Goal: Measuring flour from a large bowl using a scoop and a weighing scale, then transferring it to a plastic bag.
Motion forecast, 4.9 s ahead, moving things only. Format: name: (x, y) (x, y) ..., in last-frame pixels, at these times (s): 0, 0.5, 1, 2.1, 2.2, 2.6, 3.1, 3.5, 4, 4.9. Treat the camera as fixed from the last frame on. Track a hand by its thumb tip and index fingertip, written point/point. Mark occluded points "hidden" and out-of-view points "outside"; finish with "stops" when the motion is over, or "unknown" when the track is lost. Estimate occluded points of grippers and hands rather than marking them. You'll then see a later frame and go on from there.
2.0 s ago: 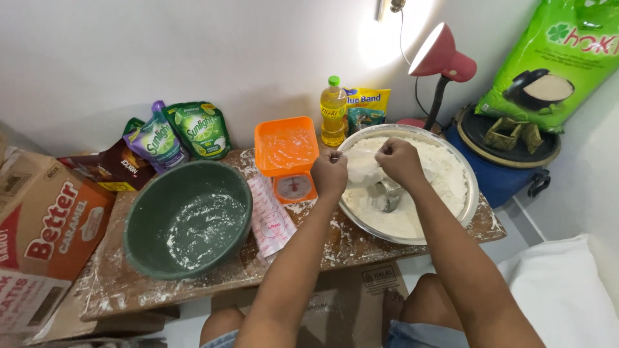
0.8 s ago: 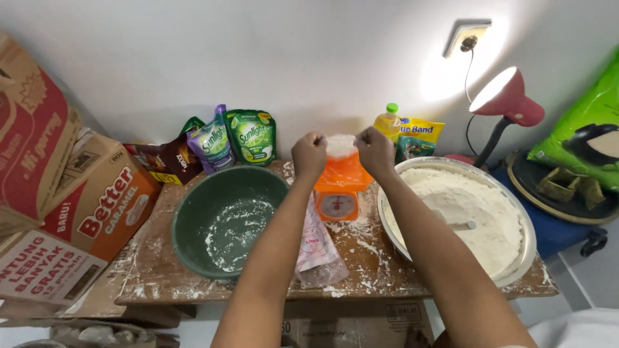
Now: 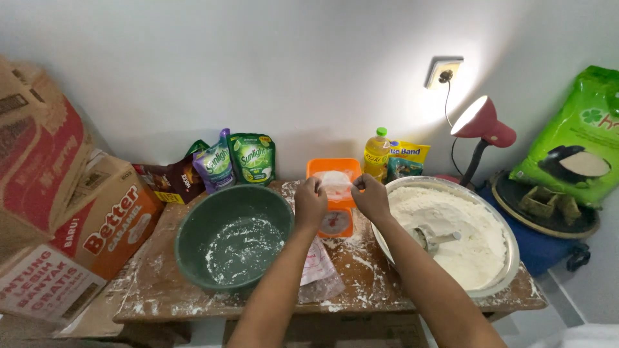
left hand: (319, 190)/(321, 185) (317, 193)/(320, 186) (305, 208)/(306, 204) (302, 216)/(303, 213) stops
right hand: (351, 187)/(354, 185) (354, 193)/(355, 189) (375, 213)/(374, 206) (366, 226)/(364, 224) (368, 226)/(365, 224) (369, 226)/(366, 223) (367, 226)/(365, 224) (368, 227)/(365, 224) (369, 226)/(366, 224) (370, 224)/(367, 219)

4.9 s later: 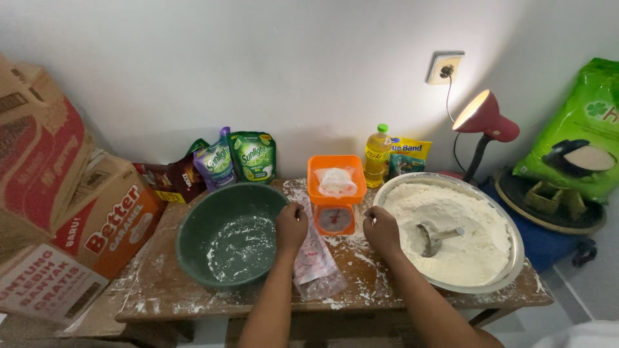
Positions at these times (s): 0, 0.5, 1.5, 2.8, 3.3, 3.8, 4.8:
small clear plastic bag of flour: (336, 182) (336, 182) (334, 175) (339, 164) (368, 168) (402, 220) (387, 217)
left hand: (301, 212)/(303, 210) (297, 200)/(296, 196) (321, 174)/(321, 176) (319, 156)/(322, 161) (347, 163)/(346, 164) (398, 223)/(387, 211) (374, 212)/(375, 216)
right hand: (367, 218)/(364, 214) (368, 204)/(371, 194) (350, 168)/(349, 166) (354, 155)/(354, 152) (386, 155)/(385, 154) (409, 202)/(404, 199) (434, 236)/(458, 234)

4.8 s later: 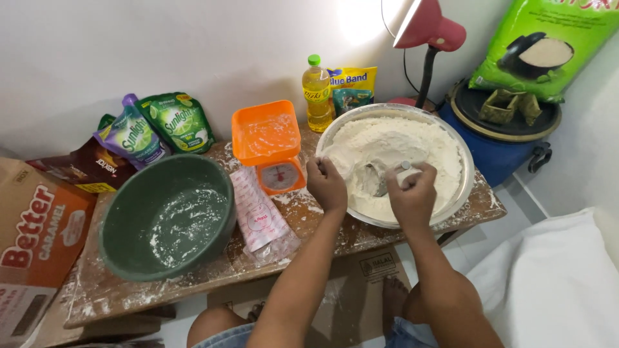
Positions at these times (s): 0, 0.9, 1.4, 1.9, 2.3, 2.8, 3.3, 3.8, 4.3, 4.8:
small clear plastic bag of flour: (339, 162) (342, 167) (345, 165) (345, 165) (345, 164) (347, 163) (348, 163) stops
metal flour scoop: (380, 178) (387, 177) (409, 167) (395, 172) (397, 174) (409, 161) (358, 149) (379, 174) (374, 182) (374, 182)
left hand: (323, 160)/(325, 164) (329, 161)/(325, 161) (329, 162)/(328, 161) (330, 162)/(329, 162) (330, 162)/(329, 162) (335, 162)/(332, 162) (340, 160)/(341, 159) stops
right hand: (389, 175)/(414, 167) (408, 167)/(404, 178) (440, 159)/(430, 169) (423, 162)/(419, 173) (426, 163)/(420, 173) (441, 152)/(429, 162) (357, 127)/(377, 152) (387, 160)/(396, 182) (387, 135)/(397, 121) (351, 142)/(348, 141)

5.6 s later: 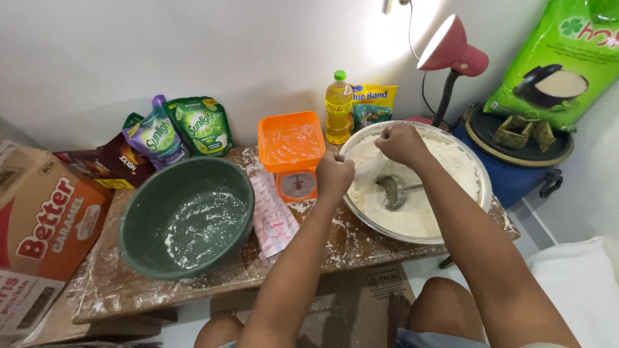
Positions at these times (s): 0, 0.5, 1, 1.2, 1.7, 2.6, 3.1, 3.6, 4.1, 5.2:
small clear plastic bag of flour: (366, 162) (362, 139) (356, 125) (347, 115) (287, 111) (298, 141) stops
left hand: (351, 162)/(345, 162) (339, 125)/(338, 124) (330, 109)/(331, 109) (316, 97)/(318, 98) (266, 103)/(265, 101) (283, 146)/(281, 145) (278, 156)/(275, 149) (262, 170)/(260, 168) (270, 174)/(269, 175) (266, 174)/(267, 175)
right hand: (378, 141)/(383, 148) (377, 119)/(382, 126) (371, 100)/(377, 110) (362, 91)/(367, 102) (301, 98)/(306, 101) (312, 135)/(319, 140) (323, 139)/(325, 139) (340, 162)/(340, 160) (334, 168)/(334, 165) (336, 168)/(334, 164)

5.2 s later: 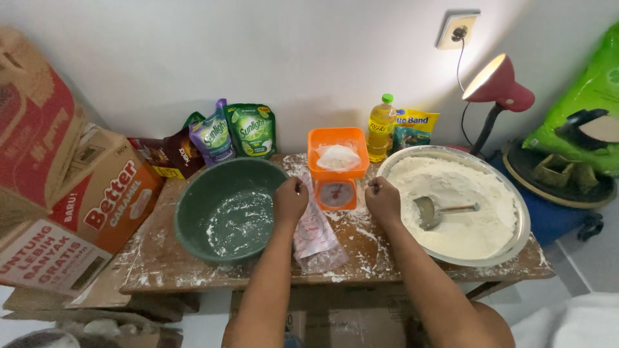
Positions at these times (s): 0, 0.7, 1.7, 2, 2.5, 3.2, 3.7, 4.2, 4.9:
small clear plastic bag of flour: (338, 158) (338, 158) (338, 158) (338, 158) (338, 158) (338, 158) (338, 160) (341, 147) (397, 139)
left hand: (304, 185)/(303, 186) (304, 185)/(303, 187) (303, 184)/(304, 186) (303, 184)/(304, 186) (302, 185)/(303, 186) (302, 183)/(302, 181) (331, 163)/(323, 164) (326, 143)/(324, 143) (384, 126)/(379, 126)
right hand: (370, 188)/(368, 184) (369, 187)/(367, 184) (370, 188)/(368, 184) (369, 187)/(368, 184) (370, 187)/(368, 184) (378, 181)/(377, 176) (350, 159)/(351, 153) (358, 133)/(359, 131) (411, 118)/(410, 116)

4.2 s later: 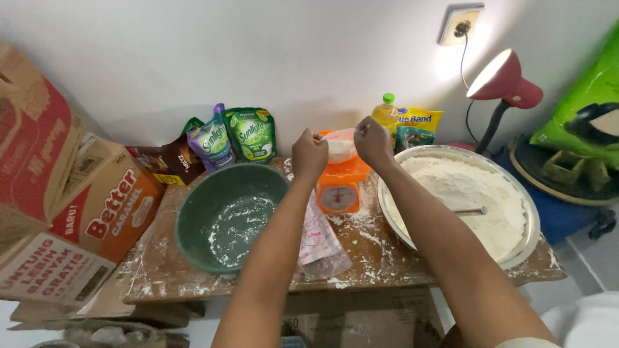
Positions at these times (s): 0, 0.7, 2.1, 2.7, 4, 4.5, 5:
small clear plastic bag of flour: (339, 146) (395, 137) (406, 201) (397, 199) (406, 197) stops
metal flour scoop: (450, 212) (450, 212) (450, 212) (428, 216) (470, 208) (444, 197) (421, 189)
left hand: (324, 143)/(322, 143) (382, 125)/(377, 125) (395, 191)/(394, 190) (384, 191)/(382, 187) (390, 193)/(387, 192) (396, 195)/(396, 193) (394, 195)/(395, 194)
right hand: (357, 132)/(358, 129) (409, 115)/(408, 113) (421, 197)/(417, 194) (443, 211)/(462, 202) (510, 208)/(498, 213) (483, 187)/(476, 195) (429, 173)/(437, 181)

